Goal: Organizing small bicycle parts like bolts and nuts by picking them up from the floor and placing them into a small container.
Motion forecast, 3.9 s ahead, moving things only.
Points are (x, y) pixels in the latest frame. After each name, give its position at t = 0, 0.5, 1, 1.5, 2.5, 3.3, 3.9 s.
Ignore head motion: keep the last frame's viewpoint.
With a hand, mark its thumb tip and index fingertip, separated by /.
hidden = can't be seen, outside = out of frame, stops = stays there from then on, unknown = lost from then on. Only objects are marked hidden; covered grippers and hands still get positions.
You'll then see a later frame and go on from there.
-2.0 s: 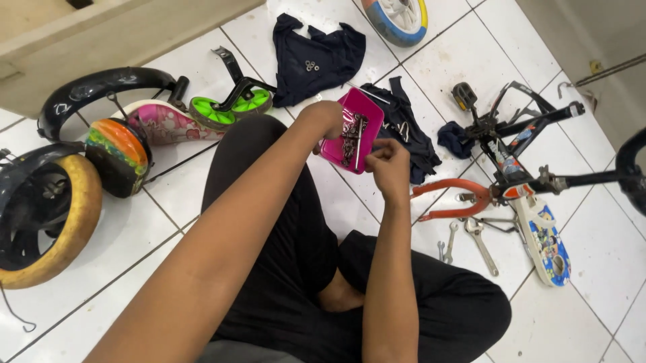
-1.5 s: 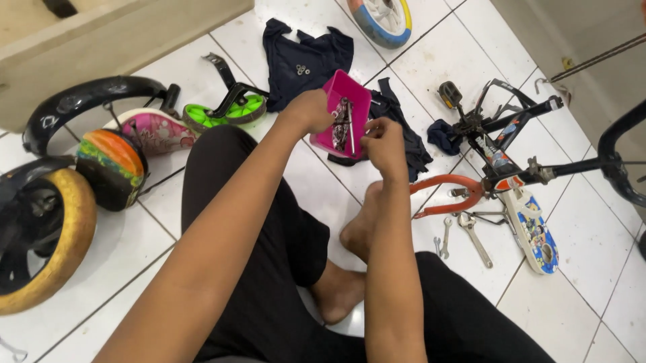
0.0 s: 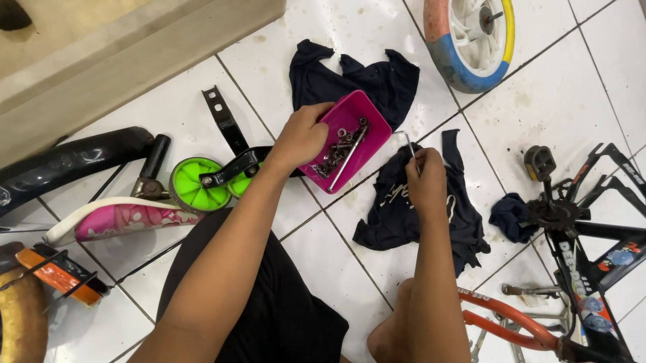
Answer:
pink plastic container: (345, 141) (342, 140) (339, 136) (328, 130) (331, 139) (328, 144) (334, 139)
thin metal hex key: (410, 146) (369, 173) (356, 164) (356, 141) (344, 141) (347, 150) (369, 148)
long silver bolt: (347, 158) (343, 156) (342, 153) (332, 139) (324, 143) (320, 147) (327, 141)
left hand: (325, 135)/(347, 112) (326, 129)/(343, 108) (325, 119)/(335, 102) (315, 108)/(320, 94) (321, 113)/(328, 114) (319, 118)/(321, 111) (324, 108)/(333, 103)
right hand: (413, 160)/(416, 159) (374, 191)/(371, 181) (362, 173)/(358, 169) (365, 153)/(360, 150) (355, 148)/(351, 147) (357, 163)/(356, 160) (375, 161)/(372, 159)

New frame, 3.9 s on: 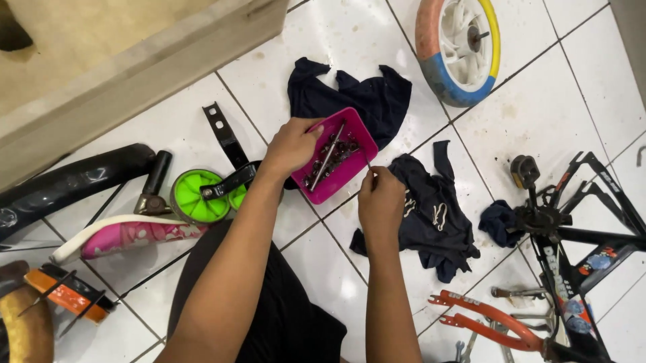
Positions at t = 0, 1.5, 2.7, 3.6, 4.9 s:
pink plastic container: (334, 155) (344, 141) (327, 141) (333, 138) (349, 137)
thin metal hex key: (366, 161) (406, 194) (406, 194) (407, 183) (381, 167)
long silver bolt: (327, 157) (342, 133) (391, 106) stops
left hand: (324, 126)/(332, 121) (330, 120)/(332, 116) (317, 116)/(321, 110) (315, 115)/(322, 108) (328, 117)/(336, 105)
right hand: (372, 174)/(369, 172) (334, 149)/(341, 146) (341, 140)/(339, 133) (405, 199)/(408, 193) (389, 183)/(385, 174)

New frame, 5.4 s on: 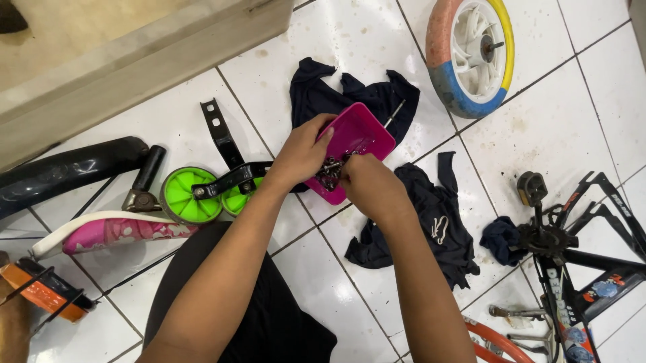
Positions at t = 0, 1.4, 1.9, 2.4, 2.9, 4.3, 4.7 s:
thin metal hex key: hidden hidden (365, 157) (361, 155) (358, 154) hidden (408, 190)
right hand: (348, 185)/(343, 189) (356, 191)/(351, 199) (388, 170)/(378, 175) (356, 196)/(351, 203) (382, 173)/(375, 180) (370, 158)/(364, 141) (372, 150)/(368, 147)

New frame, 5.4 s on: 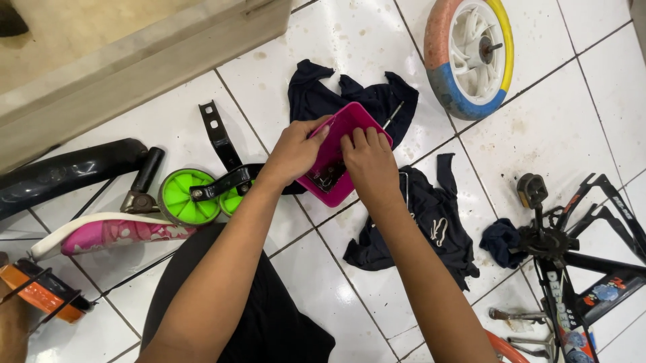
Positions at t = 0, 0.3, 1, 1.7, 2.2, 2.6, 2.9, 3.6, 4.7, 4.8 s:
left hand: (333, 130)/(338, 121) (328, 126)/(333, 117) (327, 124)/(331, 116) (328, 128)/(333, 121) (325, 126)/(328, 117) (326, 128)/(329, 117) (329, 127)/(333, 117) (334, 135)/(337, 125) (323, 123)/(325, 113) (326, 124)/(327, 114)
right hand: (358, 148)/(353, 144) (359, 148)/(353, 148) (385, 138)/(390, 134) (361, 153)/(355, 148) (384, 125)/(397, 124) (362, 148)/(354, 143) (370, 151)/(358, 148) (374, 155)/(365, 157) (397, 129)/(403, 116) (376, 137)/(378, 129)

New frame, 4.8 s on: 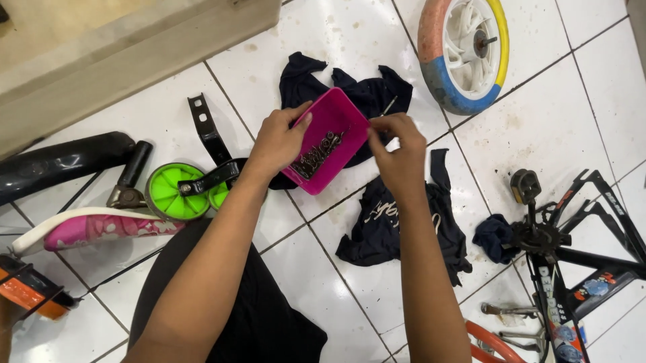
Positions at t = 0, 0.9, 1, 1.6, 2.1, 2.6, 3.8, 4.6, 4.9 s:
right hand: (366, 130)/(368, 122) (342, 134)/(344, 131) (332, 144)/(342, 137) (339, 146)/(338, 142) (343, 145)/(338, 139) (341, 144)/(340, 142) (346, 157)/(340, 146) (350, 145)/(350, 135) (340, 145)/(344, 135)

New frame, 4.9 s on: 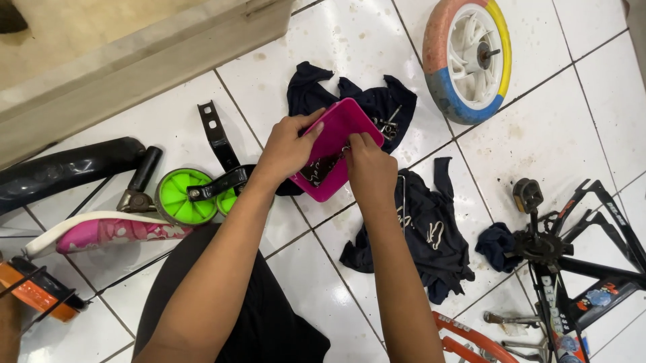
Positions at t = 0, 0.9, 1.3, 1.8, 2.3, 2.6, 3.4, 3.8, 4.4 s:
thin metal hex key: (404, 202) (404, 202) (404, 202) (404, 202) (404, 202) (404, 202) (404, 190) stops
right hand: (347, 153)/(351, 144) (360, 152)/(361, 151) (361, 152)/(360, 144) (356, 152)/(353, 146) (395, 135)/(404, 124) (355, 146)/(354, 141) (404, 126)/(414, 119) (404, 193)/(407, 189) (407, 196)/(409, 193)

